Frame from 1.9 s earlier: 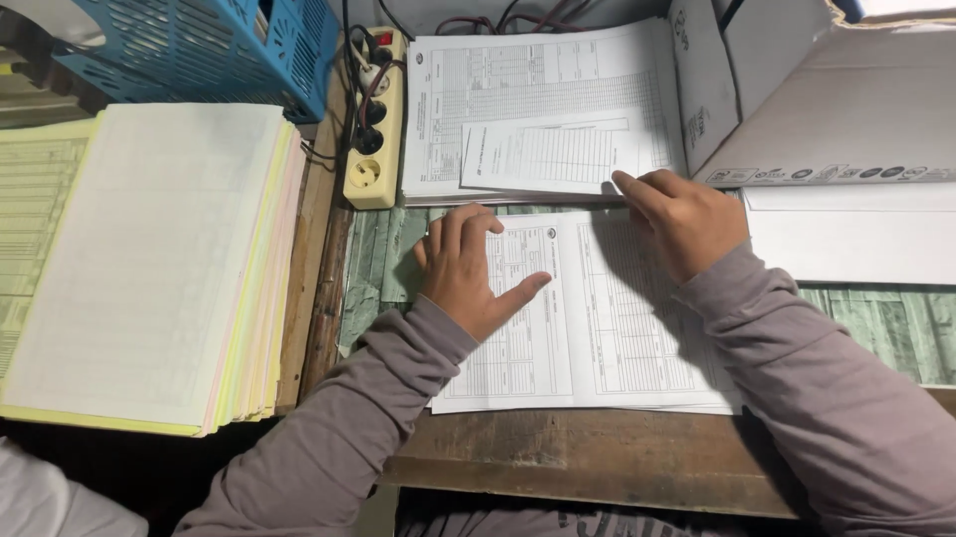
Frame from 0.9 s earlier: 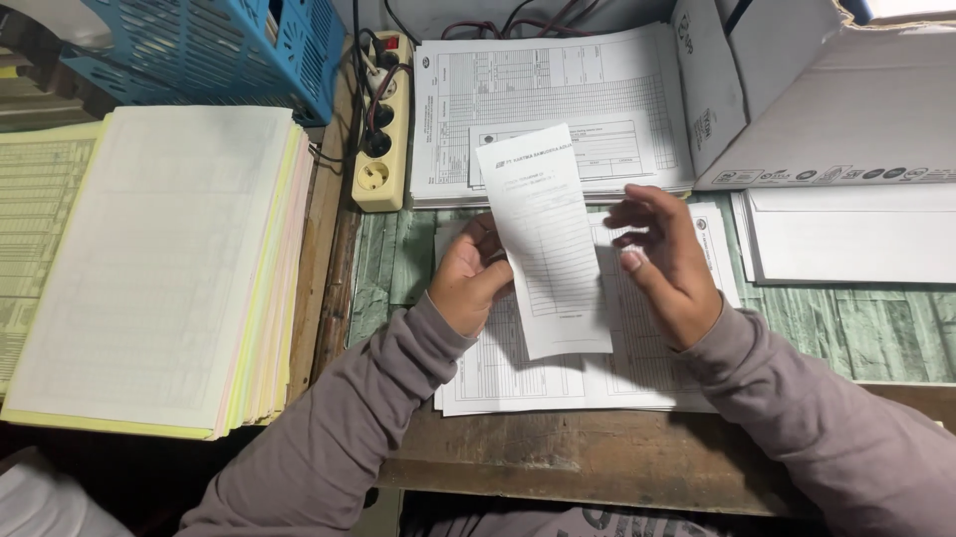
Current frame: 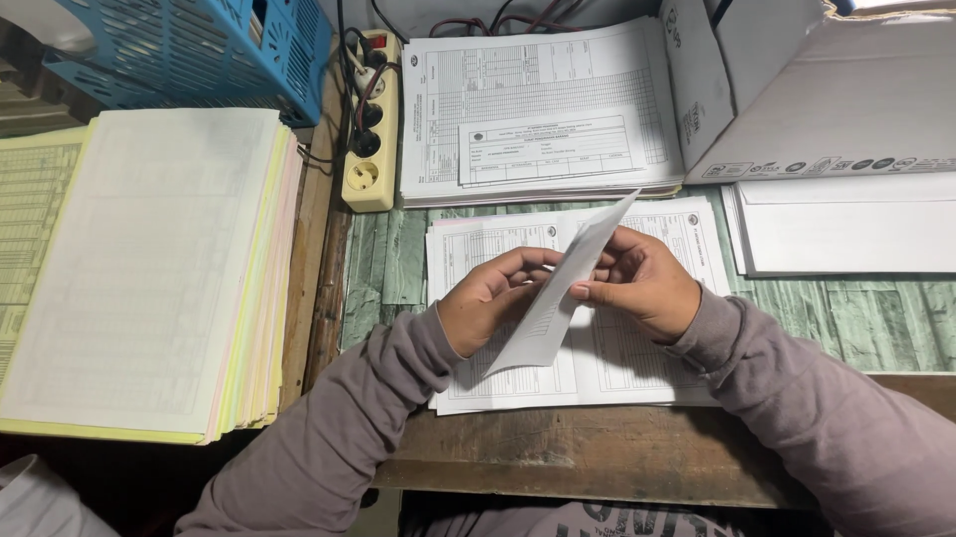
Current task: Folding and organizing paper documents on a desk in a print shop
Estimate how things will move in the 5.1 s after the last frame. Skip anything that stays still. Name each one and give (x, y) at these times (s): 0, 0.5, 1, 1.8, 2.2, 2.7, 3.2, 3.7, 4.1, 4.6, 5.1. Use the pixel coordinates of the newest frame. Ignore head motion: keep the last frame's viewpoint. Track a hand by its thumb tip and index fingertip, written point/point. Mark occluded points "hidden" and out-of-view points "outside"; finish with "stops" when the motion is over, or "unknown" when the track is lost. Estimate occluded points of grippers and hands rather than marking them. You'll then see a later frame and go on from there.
folded white form with a lined table: (562, 286) (553, 268) (552, 235) (581, 303) (587, 302) (583, 313) (581, 360) stops
left hand: (540, 281)/(560, 258) (533, 270)/(536, 249) (496, 232)/(493, 224) (461, 312)/(459, 222) (468, 308)/(471, 268) (486, 316)/(470, 283) (498, 329)/(461, 277) (590, 355)/(593, 270) (592, 359)/(583, 275) (580, 336)/(529, 237) (543, 318)/(472, 231)
right hand: (571, 293)/(572, 250) (568, 286)/(562, 248) (606, 228)/(608, 205) (714, 306)/(713, 222) (698, 292)/(673, 253) (653, 290)/(676, 267) (636, 272)/(652, 247) (631, 278)/(604, 249) (569, 326)/(579, 241) (579, 309)/(608, 230) (609, 294)/(650, 219)

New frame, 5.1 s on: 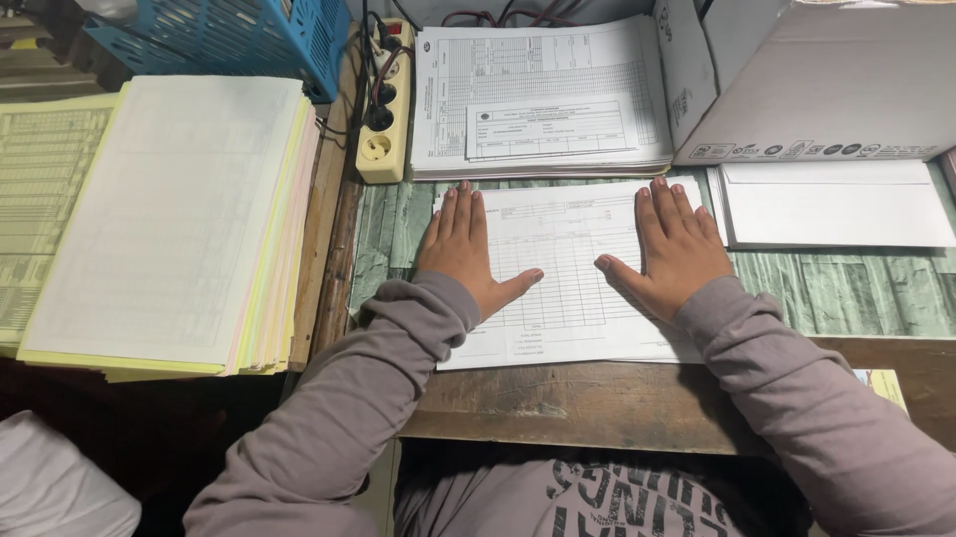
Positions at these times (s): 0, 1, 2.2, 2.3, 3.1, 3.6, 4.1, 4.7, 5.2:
folded white form with round logos and boxes: (548, 130) (548, 130) (551, 132) (565, 140) (573, 226) (584, 198) (566, 213) (577, 267) (572, 265)
left hand: (540, 277)/(477, 199) (563, 290)/(510, 204) (494, 147)/(503, 140) (501, 145)/(508, 141) (543, 248)/(561, 228) (477, 220)/(491, 239) (491, 217)/(444, 136) (498, 258)/(476, 201) (503, 253)/(475, 201)
right hand: (601, 259)/(640, 194) (586, 265)/(623, 201) (650, 211)/(649, 195) (668, 201)/(663, 182) (634, 241)/(631, 239) (694, 212)/(712, 199) (708, 222)/(674, 184) (646, 250)/(669, 252) (626, 274)/(634, 201)

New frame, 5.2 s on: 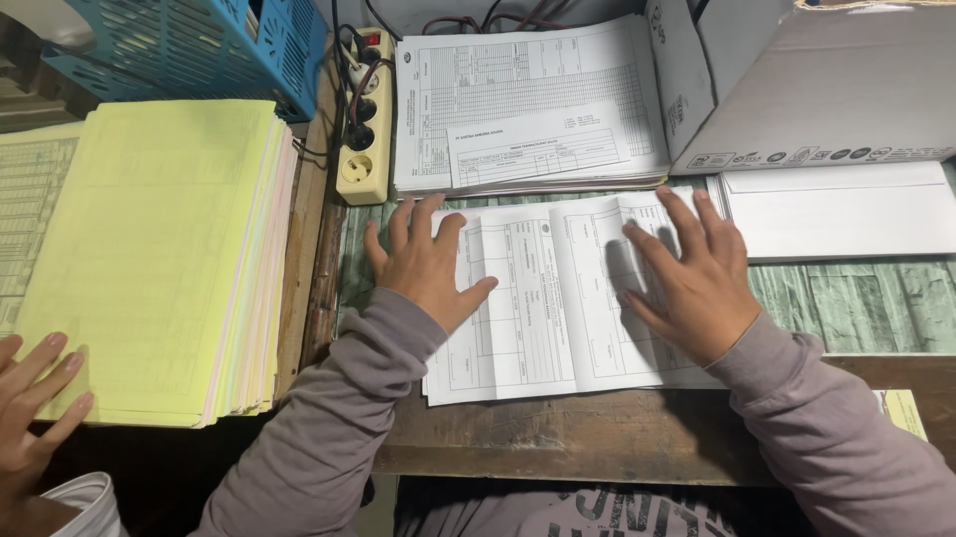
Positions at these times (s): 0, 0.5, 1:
left hand: (493, 282)/(460, 229) (531, 300)/(546, 287) (561, 338)/(556, 272)
right hand: (622, 301)/(629, 225) (615, 301)/(587, 270) (584, 314)/(567, 265)

